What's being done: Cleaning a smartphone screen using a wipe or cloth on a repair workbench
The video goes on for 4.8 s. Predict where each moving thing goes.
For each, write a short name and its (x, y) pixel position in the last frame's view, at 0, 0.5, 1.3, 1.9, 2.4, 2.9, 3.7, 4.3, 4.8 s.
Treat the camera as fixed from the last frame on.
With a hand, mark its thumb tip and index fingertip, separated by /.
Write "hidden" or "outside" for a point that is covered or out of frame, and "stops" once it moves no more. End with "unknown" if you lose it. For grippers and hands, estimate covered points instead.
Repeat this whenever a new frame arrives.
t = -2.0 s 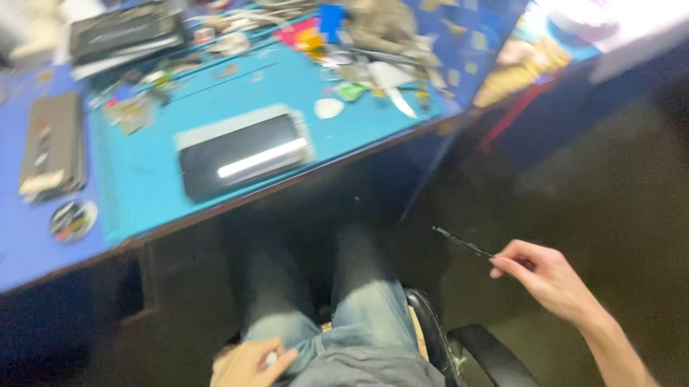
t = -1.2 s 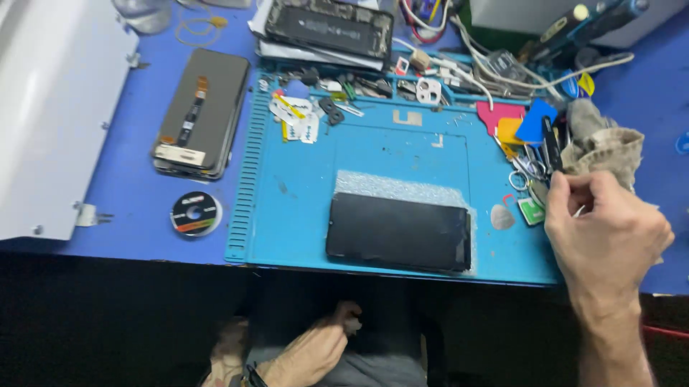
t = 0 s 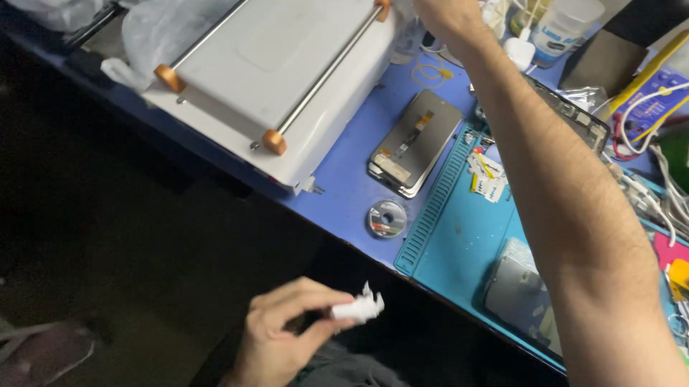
small white wipe: (360, 307) (273, 267) (311, 284) (332, 288) (428, 358) outside outside (513, 305) (506, 316)
clear plastic spray bottle: (443, 115) (500, 226) (501, 189) hidden hidden hidden hidden hidden hidden
left hand: (355, 317)/(351, 302) (268, 275)/(278, 250) (308, 291)/(312, 263) (327, 287)/(328, 290) (415, 369)/(432, 362) outside/(514, 383) (521, 305)/(545, 306) (502, 277)/(522, 265) (495, 283)/(514, 259)

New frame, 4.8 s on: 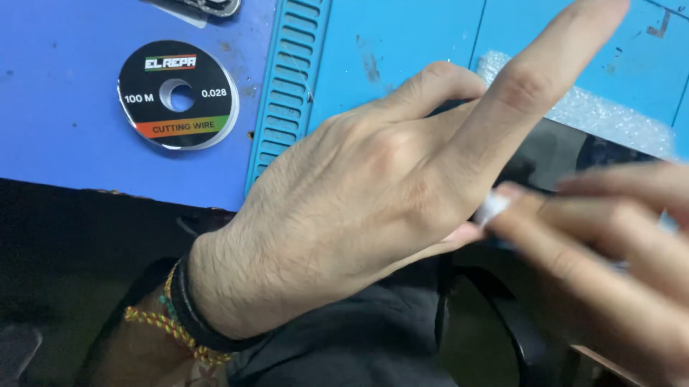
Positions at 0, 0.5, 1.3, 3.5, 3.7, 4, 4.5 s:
small white wipe: (492, 209) (518, 204) hidden hidden hidden hidden (515, 131)
left hand: (486, 193)/(544, 124) (490, 199)/(547, 106) (493, 217)/(557, 81) (490, 204)/(571, 67) (485, 243)/(547, 68) (489, 253)/(576, 19) (488, 246)/(553, 36)
right hand: (565, 166)/(558, 134) (546, 212)/(513, 191) unknown

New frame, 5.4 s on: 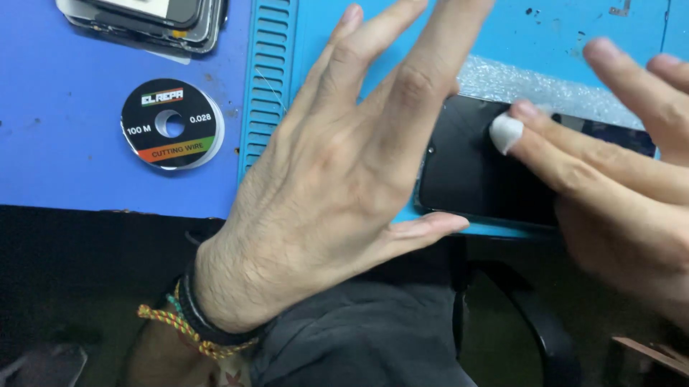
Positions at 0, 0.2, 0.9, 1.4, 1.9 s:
small white wipe: (506, 132) (531, 167) (442, 179) (486, 188) (501, 190)
left hand: (468, 242)/(466, 13) (476, 265)/(466, 34) (467, 254)/(486, 58) (475, 254)/(464, 80) (463, 253)/(484, 93)
right hand: (561, 187)/(491, 150) (574, 204)/(534, 140) (457, 260)/(436, 180) (588, 261)/(566, 186) (542, 230)/(496, 188)

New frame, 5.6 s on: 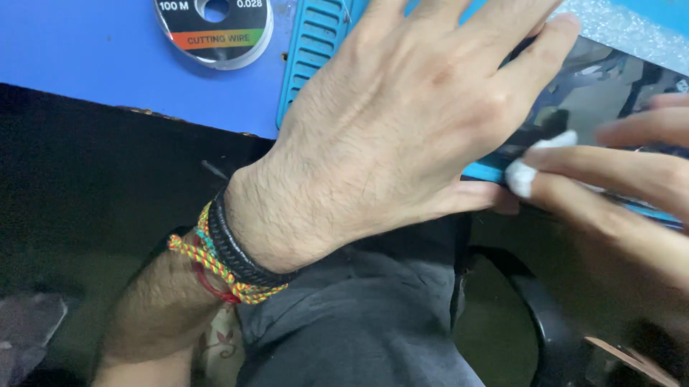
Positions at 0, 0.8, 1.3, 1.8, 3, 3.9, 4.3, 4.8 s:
small white wipe: hidden (574, 127) (582, 158) (622, 182) (618, 155) (498, 134) (529, 156) (499, 164)
left hand: (515, 172)/(545, 31) (512, 203)/(551, 29) (530, 197)/(563, 36) (547, 178)/(596, 26) (519, 176)/(564, 26) (528, 177)/(580, 22) (536, 173)/(587, 20) (531, 173)/(590, 16)

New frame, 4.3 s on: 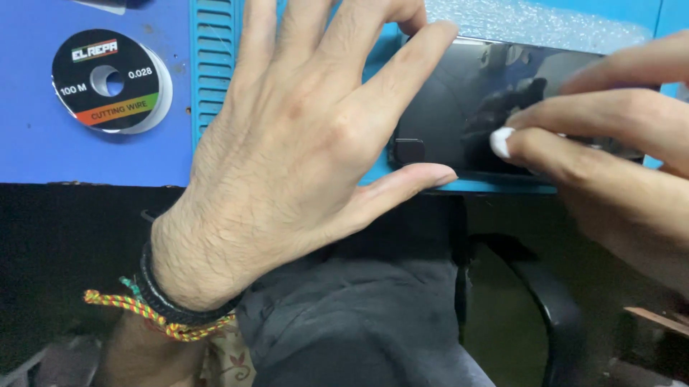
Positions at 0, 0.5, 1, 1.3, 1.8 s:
small white wipe: (503, 142) (475, 154) (485, 128) (533, 102) (539, 172)
left hand: (452, 174)/(429, 34) (446, 175)/(428, 30) (451, 171)/(438, 28) (452, 183)/(441, 33) (479, 171)/(460, 36)
right hand: (488, 68)/(454, 57) (489, 67)/(454, 54) (613, 139)/(542, 113) (621, 147)/(548, 117) (654, 186)/(585, 145)

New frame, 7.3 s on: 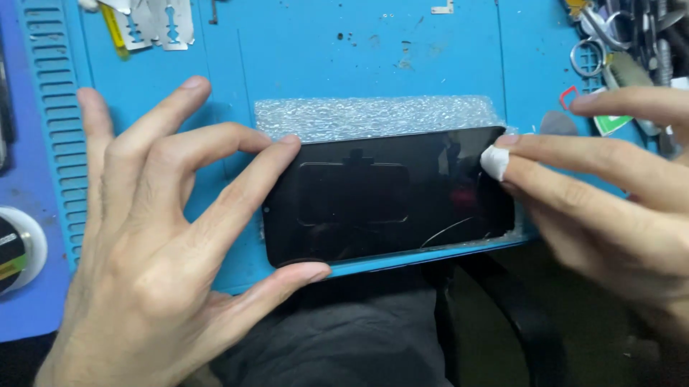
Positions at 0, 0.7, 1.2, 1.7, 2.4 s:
small white wipe: (495, 162) (491, 180) (491, 151) (487, 167) (414, 215)
left hand: (327, 262)/(288, 141) (320, 266)/(277, 143) (327, 275)/(293, 151) (329, 291)/(288, 161) (324, 293)/(274, 158)
right hand: (518, 175)/(496, 161) (563, 196)/(506, 170) (544, 177)/(499, 146) (506, 195)/(496, 164) (439, 241)/(403, 210)

